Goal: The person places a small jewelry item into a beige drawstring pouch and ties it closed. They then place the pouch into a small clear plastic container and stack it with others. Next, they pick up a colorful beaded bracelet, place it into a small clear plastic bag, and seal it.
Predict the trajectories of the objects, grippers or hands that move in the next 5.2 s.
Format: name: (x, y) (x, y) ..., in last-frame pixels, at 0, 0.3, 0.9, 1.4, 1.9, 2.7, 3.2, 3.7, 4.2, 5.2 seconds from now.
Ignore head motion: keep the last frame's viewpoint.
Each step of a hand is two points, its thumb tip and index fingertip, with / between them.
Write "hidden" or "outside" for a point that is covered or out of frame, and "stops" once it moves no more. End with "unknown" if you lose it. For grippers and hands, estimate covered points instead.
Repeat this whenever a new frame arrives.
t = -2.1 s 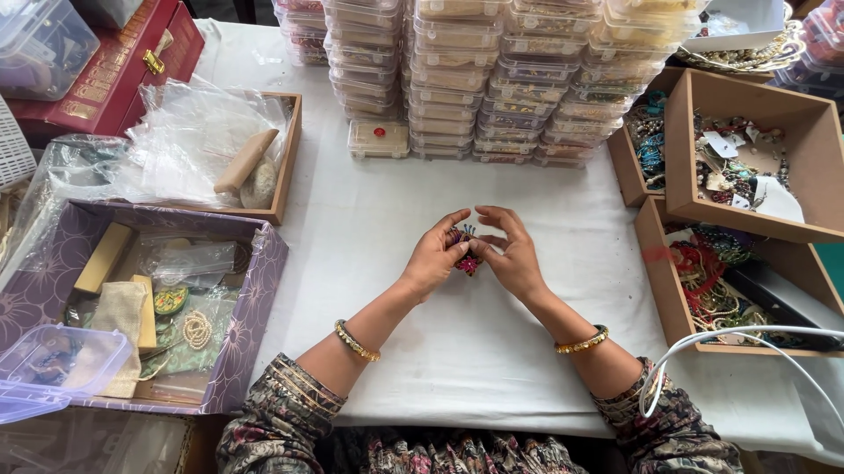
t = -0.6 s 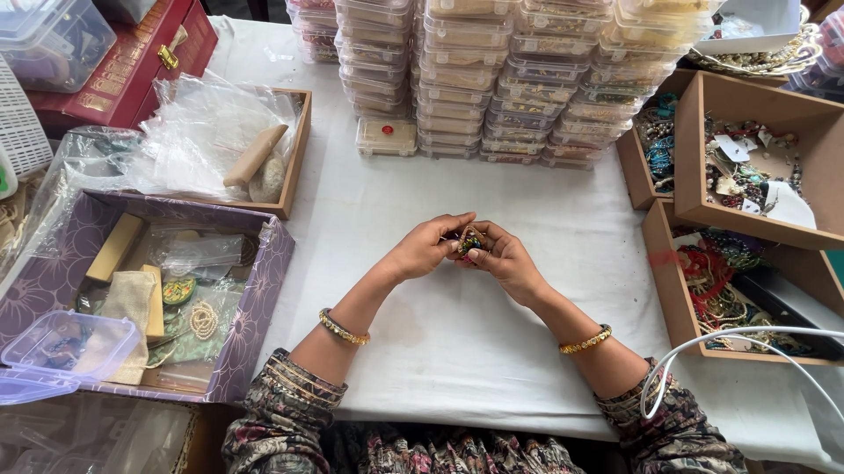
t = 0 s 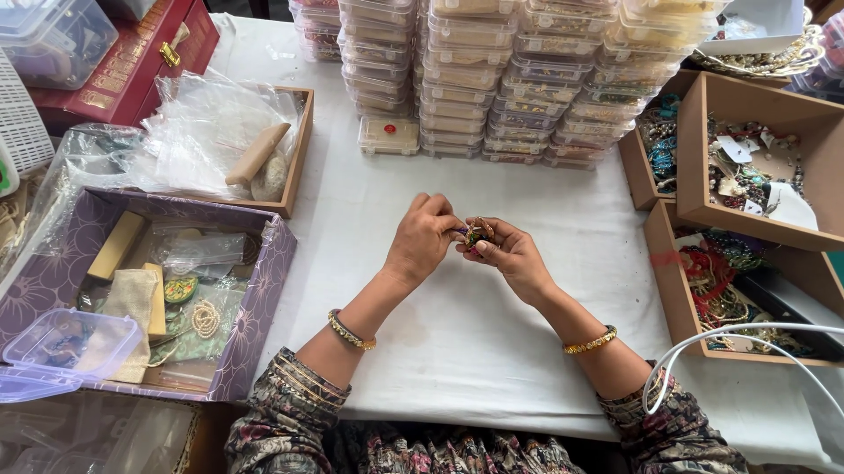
colorful beaded bracelet: (475, 237) (467, 242) (467, 241) (470, 240) (466, 242) (471, 243) (461, 248) stops
left hand: (458, 231)/(461, 230) (463, 233)/(467, 230) (463, 231)/(467, 228) (467, 230)/(470, 223) (462, 236)/(460, 214) (184, 128)/(179, 110) (207, 133)/(215, 133) (222, 126)/(225, 133) (233, 135)/(236, 119) (209, 138)/(226, 132)
right hand: (477, 242)/(468, 224) (479, 242)/(461, 221) (472, 242)/(457, 224) (476, 237)/(459, 228) (471, 239)/(457, 233) (477, 238)/(463, 228) (465, 244)/(450, 233) stops

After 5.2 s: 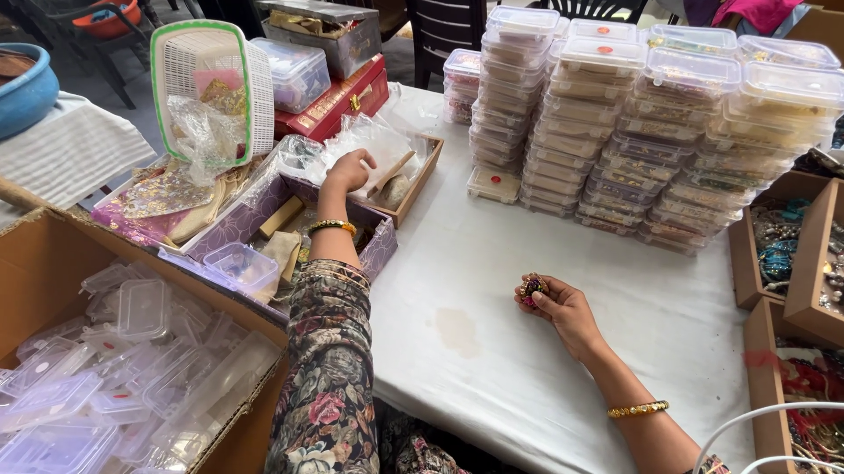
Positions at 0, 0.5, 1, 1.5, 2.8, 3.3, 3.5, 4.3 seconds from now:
colorful beaded bracelet: (530, 290) (532, 291) (532, 293) (575, 272) (543, 305) (578, 281) (583, 276) (600, 269)
small clear plastic bag: hidden hidden (304, 162) (510, 245) (511, 300) (557, 288) (560, 282) (548, 254)
left hand: (364, 169)/(376, 167) (365, 160)/(366, 146) (327, 141)/(294, 94) (529, 244)/(531, 210) (508, 254)/(532, 245) (536, 308)/(543, 286) (525, 294)/(537, 289) (537, 268)/(527, 245)
right hand: (535, 290)/(524, 279) (535, 290)/(525, 279) (536, 291)/(526, 280) (575, 272)/(570, 261) (544, 311)/(533, 298) (581, 279)/(574, 269) (586, 277)/(581, 266) (599, 272)/(602, 258)

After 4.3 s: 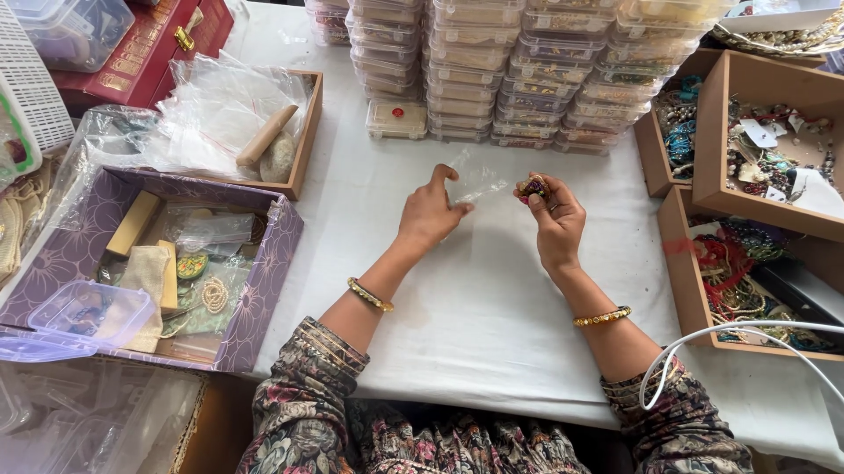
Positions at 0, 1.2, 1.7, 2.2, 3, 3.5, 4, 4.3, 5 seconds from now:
colorful beaded bracelet: (531, 190) (487, 218) (480, 225) (478, 222) (476, 218) (463, 205) (459, 215) (456, 224) (471, 230)
small clear plastic bag: (475, 183) (451, 210) (454, 201) (452, 200) (447, 195) (459, 198) (464, 207) (465, 211) (478, 221)
left hand: (466, 201)/(450, 177) (466, 208)/(468, 207) (477, 217)/(463, 218) (477, 207)/(467, 214) (477, 220)/(474, 212) (446, 194)/(451, 173) (441, 193)/(450, 170) (448, 198)/(437, 161) (460, 212)/(438, 147)
right hand: (531, 194)/(531, 177) (490, 220)/(492, 207) (486, 225)/(484, 214) (471, 246)/(460, 244) (489, 223)/(503, 211) (497, 237)/(472, 217) (495, 240)/(475, 212) (478, 252)/(470, 215) (508, 215)/(513, 191)

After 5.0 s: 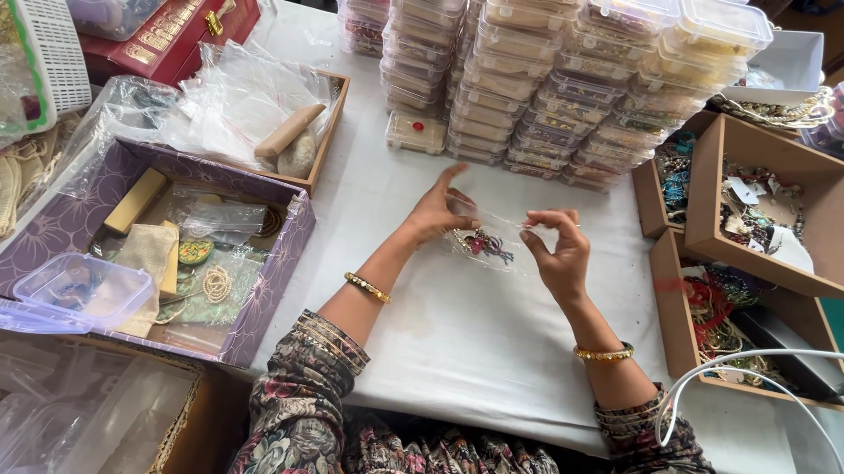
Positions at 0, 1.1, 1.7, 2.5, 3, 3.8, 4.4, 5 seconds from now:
colorful beaded bracelet: (483, 245) (527, 244) (514, 247) (492, 240) (502, 223) (486, 231) (492, 240) (502, 245)
small clear plastic bag: (491, 237) (522, 207) (530, 210) (525, 209) (534, 211) (517, 218) (519, 227) (519, 229)
left hand: (474, 226)/(458, 162) (490, 201)/(502, 196) (511, 225)/(514, 211) (496, 201)/(506, 207) (490, 199)/(496, 208) (488, 215)/(492, 197) (509, 244)/(508, 222) (512, 232)/(510, 231)
right hand: (520, 234)/(530, 212) (557, 221)/(556, 216) (576, 205)/(568, 201) (535, 224)/(532, 219) (547, 219)/(543, 207) (543, 221)/(552, 202) (540, 225)/(544, 219) (535, 228)/(540, 220)

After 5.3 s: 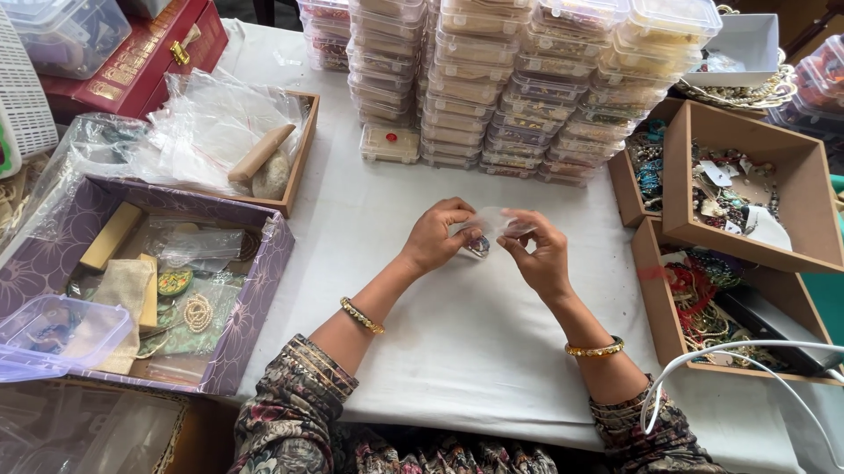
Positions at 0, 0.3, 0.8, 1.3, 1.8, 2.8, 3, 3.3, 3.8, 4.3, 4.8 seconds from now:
colorful beaded bracelet: (476, 245) (485, 248) (483, 258) (480, 254) (477, 251) (488, 255) (488, 244) (489, 248) (483, 246) (505, 252) (491, 241)
small clear plastic bag: (488, 232) (489, 235) (487, 242) (492, 254) (488, 283) (490, 254) (486, 249) (487, 254) (483, 250) (505, 252) (491, 242)
left hand: (480, 232)/(480, 225) (479, 232)/(490, 228) (483, 240)/(488, 243) (465, 236)/(487, 234) (475, 268)/(485, 246) (483, 282)/(489, 257) (486, 269)/(480, 254) (484, 257)/(477, 251) (479, 249)/(474, 226) (496, 263)/(486, 250) (489, 241)/(486, 216)
right hand: (496, 240)/(499, 219) (505, 231)/(517, 223) (506, 233)/(507, 217) (505, 241)/(501, 237) (510, 263)/(495, 251) (498, 268)/(503, 257) (499, 268)/(502, 258) (504, 252)/(503, 264) (497, 250)/(505, 234) (506, 258)/(511, 246) (518, 249)/(517, 242)

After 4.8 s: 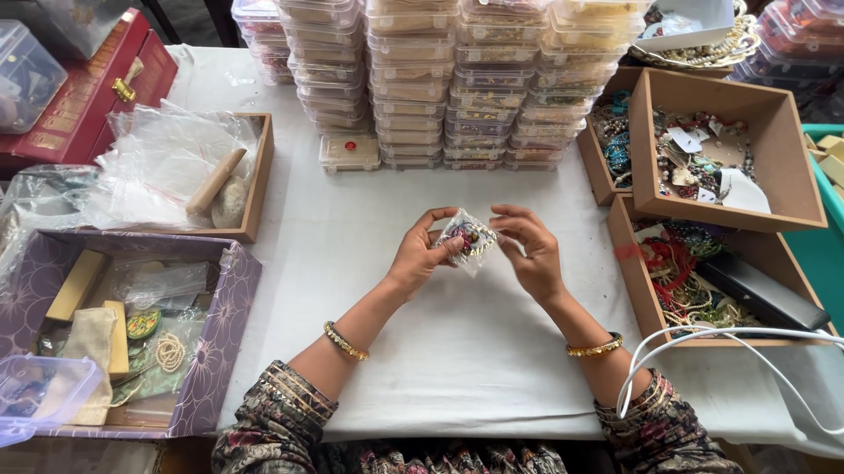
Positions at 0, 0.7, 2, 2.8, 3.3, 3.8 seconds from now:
colorful beaded bracelet: (467, 240) (477, 231) (475, 229) (465, 208) (464, 217) (469, 213)
small clear plastic bag: (467, 241) (478, 228) (475, 232) (464, 210) (464, 219) (469, 214)
left hand: (464, 241)/(460, 214) (464, 238)/(460, 211) (461, 245)/(468, 204) (447, 222)/(439, 186) (257, 289)/(263, 196) outside
right hand: (495, 245)/(491, 238) (494, 233)/(514, 211) (480, 232)/(477, 201) (476, 211)/(469, 191) (471, 218)/(463, 200) (480, 214)/(474, 198)

